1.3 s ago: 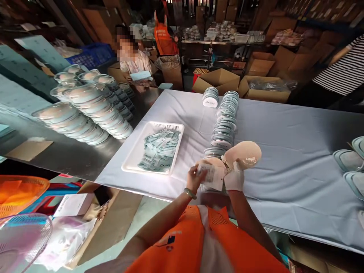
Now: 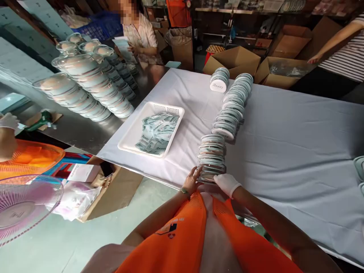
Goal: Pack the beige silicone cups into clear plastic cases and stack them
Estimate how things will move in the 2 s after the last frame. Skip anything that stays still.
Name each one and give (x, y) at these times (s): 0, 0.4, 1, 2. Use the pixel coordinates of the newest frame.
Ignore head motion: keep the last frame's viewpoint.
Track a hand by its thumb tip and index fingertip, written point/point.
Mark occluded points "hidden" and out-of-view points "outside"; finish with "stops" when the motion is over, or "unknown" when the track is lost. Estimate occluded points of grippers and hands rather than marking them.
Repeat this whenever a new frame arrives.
clear plastic case with beige silicone cups: (209, 177) (211, 177) (215, 183) (219, 181)
short stack of packed clear cases: (212, 155) (212, 155) (214, 158) (213, 163)
left hand: (201, 182)/(201, 166) (200, 183)/(202, 167) (208, 187)/(206, 167) (216, 142)/(216, 144)

